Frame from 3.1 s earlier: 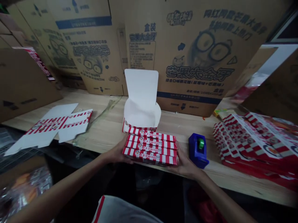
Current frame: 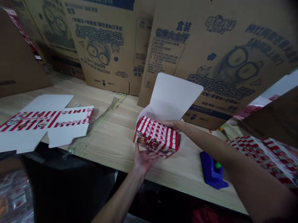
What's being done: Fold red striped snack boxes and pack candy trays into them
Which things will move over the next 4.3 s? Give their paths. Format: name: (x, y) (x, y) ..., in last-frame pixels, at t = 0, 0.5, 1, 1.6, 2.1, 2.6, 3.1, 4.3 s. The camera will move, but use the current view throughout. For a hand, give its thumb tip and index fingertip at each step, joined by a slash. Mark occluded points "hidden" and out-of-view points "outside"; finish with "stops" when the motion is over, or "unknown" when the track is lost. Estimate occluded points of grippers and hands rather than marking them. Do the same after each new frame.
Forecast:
stack of red striped candy trays: (254, 152) (254, 152) (254, 152) (254, 152) (254, 152) (275, 161) hidden (270, 158)
left hand: (137, 141)/(154, 147) (141, 147)/(151, 153) (147, 158)/(151, 160) (151, 159)/(153, 162) (182, 175)/(181, 176) (188, 181)/(184, 184) (176, 174)/(174, 177) (174, 174)/(173, 177)

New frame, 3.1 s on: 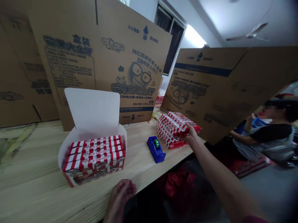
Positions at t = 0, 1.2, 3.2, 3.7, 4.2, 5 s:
stack of red striped candy trays: hidden (175, 124) (116, 186) (116, 184) (114, 185) (103, 191)
left hand: (130, 181)/(132, 184) (129, 183)/(130, 185) outside/(61, 199) unknown

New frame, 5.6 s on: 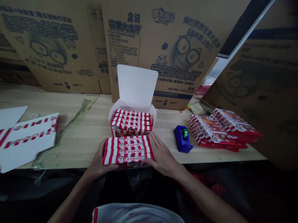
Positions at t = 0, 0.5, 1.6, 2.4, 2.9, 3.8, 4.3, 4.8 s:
red striped snack box with lid: (133, 111) (133, 111) (133, 111) (133, 111) (133, 111) (138, 123) (140, 128) (139, 123)
stack of red striped candy trays: (132, 120) (132, 120) (132, 120) (132, 120) (132, 120) (136, 124) (138, 126) (138, 127)
stack of red striped candy trays: (129, 151) (130, 151) (131, 151) (127, 152) (126, 153) (163, 97) (134, 95) (136, 102)
right hand: (143, 162)/(146, 137) (157, 157)/(160, 135) (156, 138)/(156, 146) (145, 166)/(133, 140) (141, 164)/(127, 139) (182, 108)/(179, 73) (143, 95)/(136, 78) (141, 96)/(134, 88)

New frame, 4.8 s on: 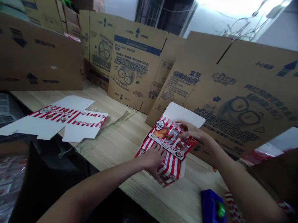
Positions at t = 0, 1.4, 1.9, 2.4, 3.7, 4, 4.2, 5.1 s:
red striped snack box with lid: (165, 158) (165, 155) (162, 154) (160, 151) (165, 150) (167, 154) (169, 154) (160, 157)
stack of red striped candy trays: (162, 160) (161, 161) (159, 159) (156, 158) (161, 163) stops
stack of red striped candy trays: (172, 138) (168, 136) (167, 137) (174, 138) (170, 146) stops
left hand: (161, 181)/(166, 152) (161, 181)/(166, 155) (159, 182)/(165, 153) (154, 182)/(162, 156) (160, 126)/(160, 125) (155, 132)/(160, 138) (154, 134)/(157, 138) (152, 142)/(151, 130)
right hand: (180, 135)/(175, 123) (174, 142)/(170, 126) (172, 141)/(168, 125) (174, 142)/(172, 127) (183, 149)/(181, 139) unknown

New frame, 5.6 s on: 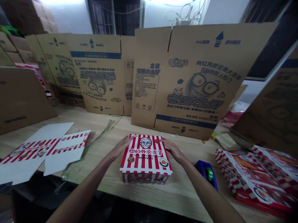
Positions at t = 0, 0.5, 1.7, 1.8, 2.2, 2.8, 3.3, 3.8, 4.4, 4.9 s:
red striped snack box with lid: (146, 158) (145, 155) (148, 154) (147, 155) (147, 154) (147, 153) (145, 153) stops
left hand: (131, 144)/(133, 138) (141, 178)/(145, 156) (139, 170)/(139, 150) (136, 167)/(138, 151) (129, 168)/(134, 154) (165, 170)/(173, 156) (166, 165)/(174, 163) (166, 168)/(173, 171) (164, 170)/(170, 173) (154, 172)/(161, 165)

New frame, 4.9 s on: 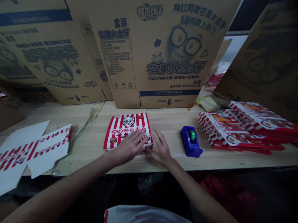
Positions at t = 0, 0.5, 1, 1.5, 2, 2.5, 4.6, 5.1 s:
red striped snack box with lid: (129, 132) (129, 133) (127, 133) (126, 134) (127, 134) (127, 136) (127, 135) (147, 171)
left hand: (142, 148)/(147, 139) (123, 150)/(129, 145) (122, 148)/(126, 146) (124, 147)/(126, 144) (124, 147)/(126, 144) (124, 147)/(127, 144) (103, 133)/(114, 133) unknown
right hand: (148, 147)/(151, 134) (147, 147)/(142, 147) (149, 146)/(147, 146) (196, 146)/(197, 149) (200, 156)/(202, 160) (178, 156)/(181, 158) (142, 126)/(140, 130) (177, 207)/(171, 181)

